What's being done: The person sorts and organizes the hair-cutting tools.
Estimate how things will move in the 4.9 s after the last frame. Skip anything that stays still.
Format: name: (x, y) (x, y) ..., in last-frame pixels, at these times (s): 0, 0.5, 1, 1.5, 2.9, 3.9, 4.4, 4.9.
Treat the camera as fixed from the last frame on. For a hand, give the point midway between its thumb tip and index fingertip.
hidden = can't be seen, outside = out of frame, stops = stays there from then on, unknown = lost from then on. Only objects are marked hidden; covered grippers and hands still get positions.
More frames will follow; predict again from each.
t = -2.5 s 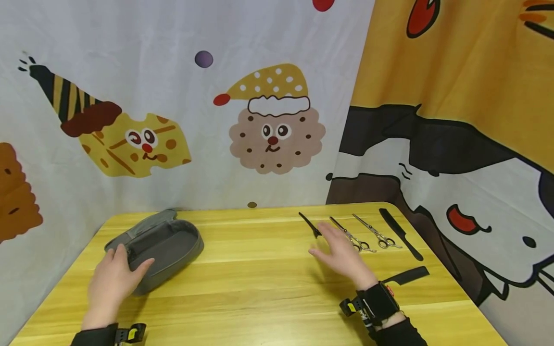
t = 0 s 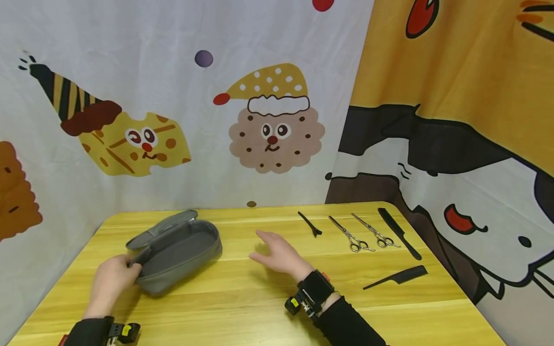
gray zippered case: (176, 251) (201, 248) (232, 250) (254, 252) (269, 256) stops
left hand: (134, 271) (155, 265) (189, 261) (214, 258) (239, 259) stops
right hand: (254, 243) (254, 235) (268, 242) (290, 245) (304, 255) (307, 247) (321, 239) (336, 229)

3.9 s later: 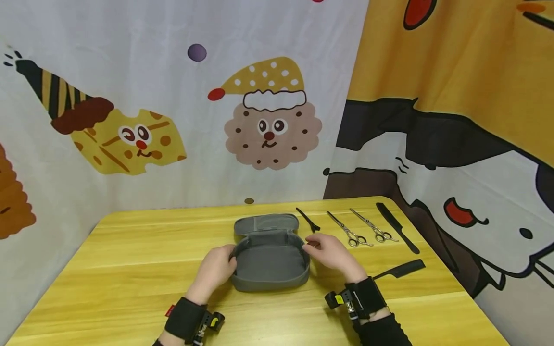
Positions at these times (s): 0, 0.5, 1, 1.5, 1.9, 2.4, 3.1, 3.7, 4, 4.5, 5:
right hand: (306, 244) (319, 235) (335, 225) (344, 217) (346, 217) (345, 220) (345, 232) (344, 230) (345, 230) (348, 229) (347, 222)

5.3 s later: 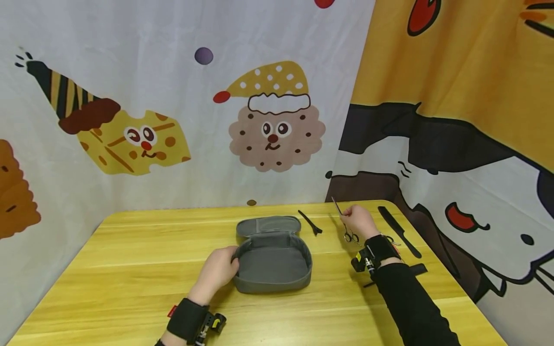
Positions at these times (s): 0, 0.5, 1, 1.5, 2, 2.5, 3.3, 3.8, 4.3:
silver hair scissors: (344, 222) (335, 213) (324, 210) (308, 212) (289, 212) (275, 215) (268, 217) (267, 219) (265, 221)
left hand: (240, 261) (241, 260) (240, 253) (252, 239) (257, 237) (259, 236) (259, 240) (257, 241) (253, 238)
right hand: (346, 220) (337, 208) (327, 202) (312, 202) (292, 205) (279, 208) (271, 214) (271, 216) (271, 218)

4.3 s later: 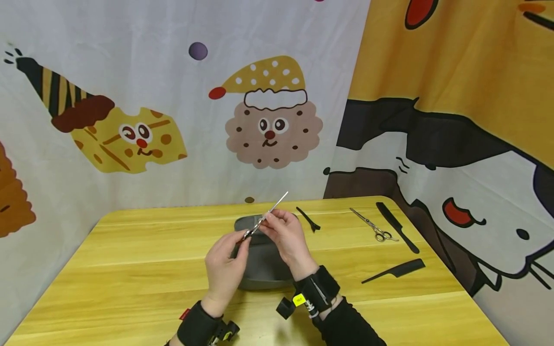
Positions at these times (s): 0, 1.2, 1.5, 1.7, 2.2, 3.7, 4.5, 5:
silver hair scissors: (262, 219) (259, 220) (257, 219) (254, 219) (250, 219) (234, 221) (233, 221) (227, 220)
left hand: (250, 236) (241, 232) (239, 230) (236, 229) (232, 228) (219, 227) (218, 228) (211, 227)
right hand: (268, 216) (270, 218) (279, 215) (289, 213) (301, 212) (298, 222) (298, 218) (298, 215)

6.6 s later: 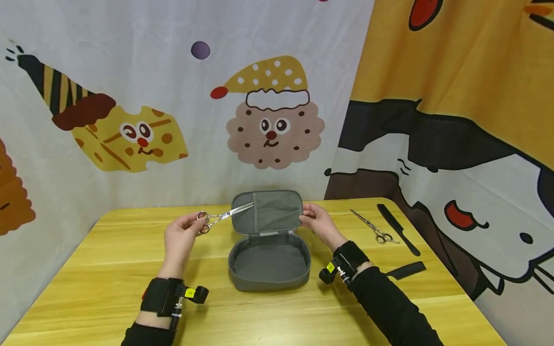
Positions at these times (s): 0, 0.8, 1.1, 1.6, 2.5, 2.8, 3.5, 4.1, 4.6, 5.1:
silver hair scissors: (224, 215) (225, 212) (236, 212) (245, 212) (251, 212) (258, 213) (262, 211) (264, 212) (264, 213) (265, 219)
left hand: (204, 217) (207, 208) (220, 208) (227, 209) (234, 211) (240, 213) (249, 207) (245, 206) (246, 207) (237, 218)

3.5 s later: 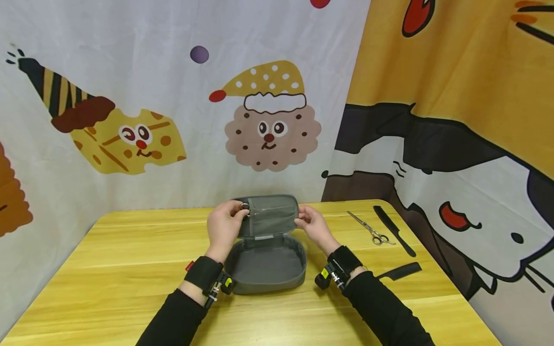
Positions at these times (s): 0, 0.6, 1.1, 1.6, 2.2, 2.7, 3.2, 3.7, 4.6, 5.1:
gray zippered case: (266, 245) (265, 246) (265, 245) (265, 245) (265, 245) (265, 245) (266, 247) (266, 253) stops
left hand: (247, 209) (243, 207) (244, 208) (235, 219) (233, 240) (233, 253) stops
right hand: (296, 217) (296, 217) (296, 217) (296, 216) (295, 216) (295, 217) (295, 220) (296, 223) (296, 227) (306, 221)

